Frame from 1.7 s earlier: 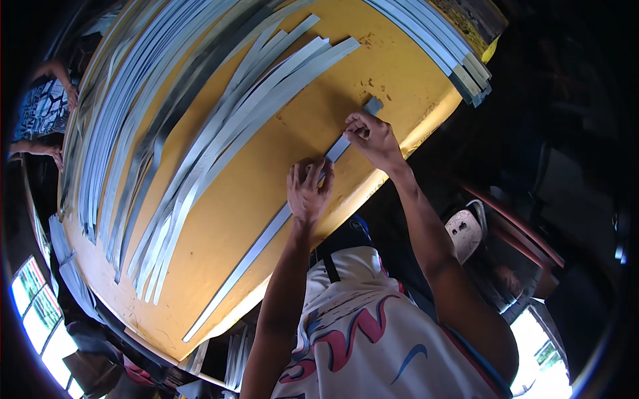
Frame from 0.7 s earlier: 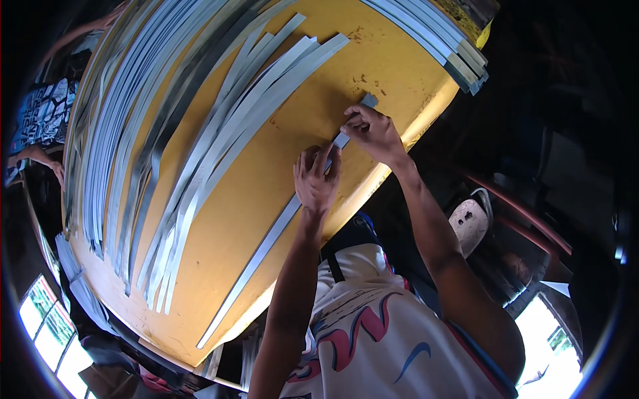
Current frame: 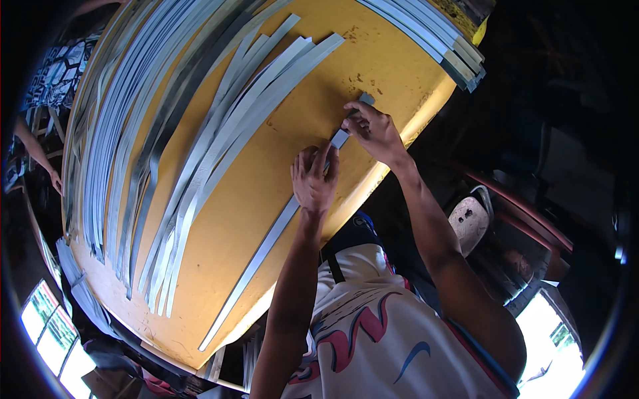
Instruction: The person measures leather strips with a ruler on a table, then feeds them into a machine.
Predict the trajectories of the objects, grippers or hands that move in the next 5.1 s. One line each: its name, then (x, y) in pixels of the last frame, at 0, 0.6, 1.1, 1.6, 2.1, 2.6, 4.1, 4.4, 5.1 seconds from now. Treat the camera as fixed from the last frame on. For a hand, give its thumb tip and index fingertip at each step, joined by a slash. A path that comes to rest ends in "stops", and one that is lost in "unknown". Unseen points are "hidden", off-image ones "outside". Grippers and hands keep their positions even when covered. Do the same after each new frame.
long pale strip with dark backing: (293, 207) (292, 205) (291, 207) (292, 205) (290, 206) (291, 207) (272, 237) (242, 282) (229, 304)
left hand: (335, 153)/(328, 144) (334, 153)/(329, 144) (334, 153)/(329, 144) (334, 152)/(329, 143) (335, 152)/(328, 143) (334, 159)/(337, 138) (265, 277)/(244, 270) (231, 306)/(217, 314) (198, 339)/(197, 347)
right hand: (347, 123)/(347, 111) (355, 126)/(355, 112) (348, 128)/(350, 112) (346, 129)/(348, 110) (352, 132)/(350, 112) (347, 129)/(348, 111) (327, 183)/(326, 148) (327, 162)/(329, 130) (280, 194)/(295, 162)

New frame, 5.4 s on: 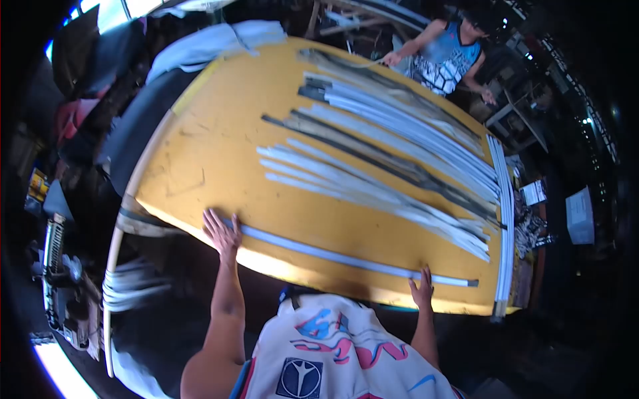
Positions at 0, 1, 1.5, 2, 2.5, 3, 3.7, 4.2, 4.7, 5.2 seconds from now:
long pale strip with dark backing: (344, 259) (384, 272) (468, 295) (532, 265) (515, 251) (516, 237) hidden hidden hidden hidden
left hand: (234, 216)/(209, 210) (283, 239)/(275, 235) (468, 239)/(466, 239) (528, 233)/(531, 217) (400, 277)/(401, 264) (379, 308)/(375, 297) (385, 265)/(382, 247) (387, 265)/(384, 247) (382, 263)/(382, 245) (381, 266)/(381, 251)
right hand: (408, 281)/(422, 268) (413, 288)/(418, 284) (461, 346)/(461, 342) (513, 320)/(515, 316) (505, 301)/(507, 297) (509, 265)/(513, 262) (451, 338)/(453, 337) (474, 340)/(476, 338) (453, 337)/(455, 336) (440, 323)/(438, 322)

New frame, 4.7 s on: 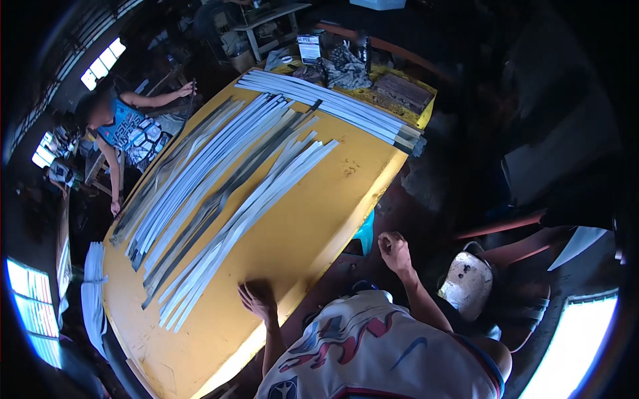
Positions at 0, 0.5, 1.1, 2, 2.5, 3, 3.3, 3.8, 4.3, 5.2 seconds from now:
left hand: (263, 285)/(243, 281) (270, 283)/(254, 279) (313, 216)/(304, 203) (344, 170)/(336, 164) stops
right hand: (382, 241)/(383, 237) (383, 225)/(383, 225) (359, 224)/(364, 226) (360, 219)/(364, 218) (362, 212)/(362, 214) (361, 220)/(372, 215) (363, 222)/(374, 217) (359, 220)/(373, 213) (357, 212)/(375, 208) (353, 218)/(374, 210)

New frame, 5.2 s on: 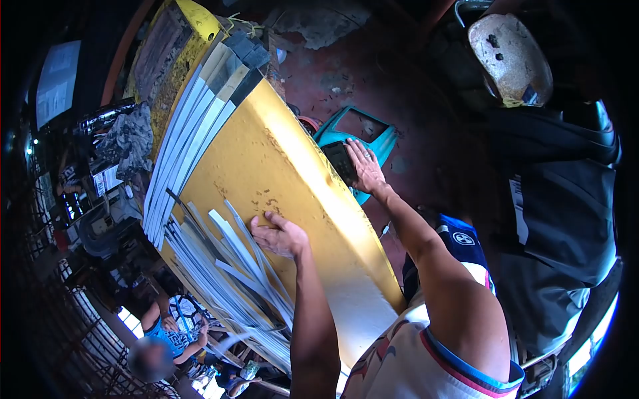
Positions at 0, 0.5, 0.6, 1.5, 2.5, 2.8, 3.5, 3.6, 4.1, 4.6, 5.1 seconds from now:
bunch of loose light grey leather strips: (275, 296) (275, 296) (275, 296) (275, 296) (290, 333) (287, 329) (293, 341) (293, 342) (298, 346) (302, 346) (311, 343)
left hand: (267, 213)/(257, 219) (268, 213)/(258, 219) (268, 213)/(257, 220) (267, 214)/(255, 220) (280, 290)/(273, 298) (291, 292)/(277, 297) (314, 339)/(304, 340) (310, 347)/(306, 346) (316, 353)/(311, 352) (325, 361)/(323, 360) (345, 371)/(344, 370)
right hand: (347, 180)/(346, 144) (346, 173)/(348, 140) (346, 168)/(350, 138) (346, 164)/(351, 137) (419, 195)/(418, 179) (320, 284)/(309, 280) (287, 301)/(274, 296) (287, 300)/(273, 296) (289, 297)/(276, 294) (288, 294)/(276, 292) (287, 292)/(275, 288)

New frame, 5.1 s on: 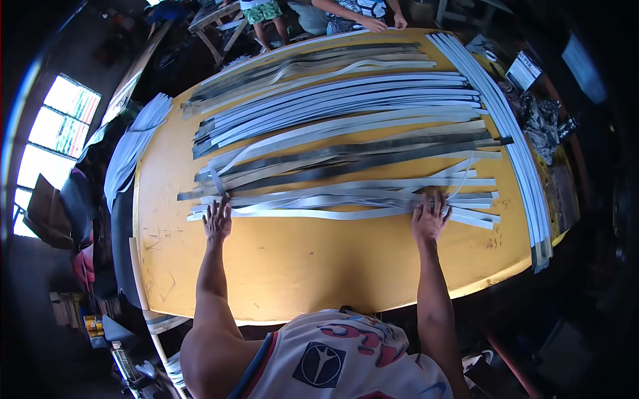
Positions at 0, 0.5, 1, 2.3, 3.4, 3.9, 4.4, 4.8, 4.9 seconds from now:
bunch of loose light grey leather strips: (341, 200) (333, 201) (332, 203) (357, 203) (376, 217) (375, 218) (379, 210) (365, 219) (365, 219)
left hand: (231, 206)/(223, 199) (236, 206)/(228, 198) (229, 212)/(228, 200) (247, 224)/(244, 209) (362, 232)/(356, 208) (321, 226)/(309, 205) (426, 226)/(424, 191) (303, 211)/(288, 191) (270, 219)/(254, 204)
right hand: (421, 206)/(426, 194) (432, 199)/(446, 194) (433, 200)/(447, 193) (402, 199)/(411, 184) (436, 229)/(449, 221) (438, 229)/(453, 221) (435, 254)/(453, 246) stops

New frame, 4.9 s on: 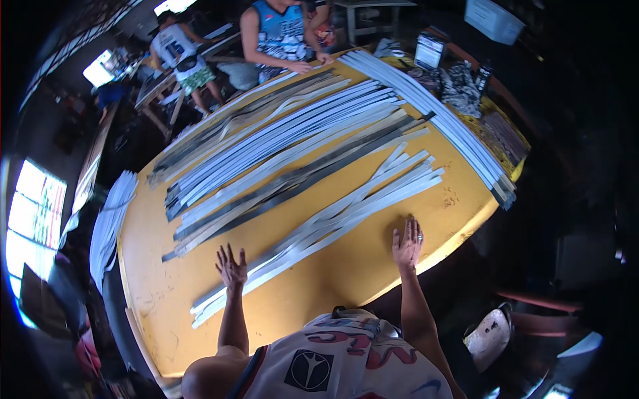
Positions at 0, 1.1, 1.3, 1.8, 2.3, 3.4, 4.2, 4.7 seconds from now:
bunch of loose light grey leather strips: (323, 225) (265, 271) (257, 277) hidden hidden hidden hidden hidden
left hand: (246, 250)/(230, 243) (223, 310)/(206, 311) (200, 384)/(186, 379) outside outside unknown
right hand: (397, 231)/(410, 219) (306, 233)/(307, 216) (220, 313)/(219, 298) outside outside unknown

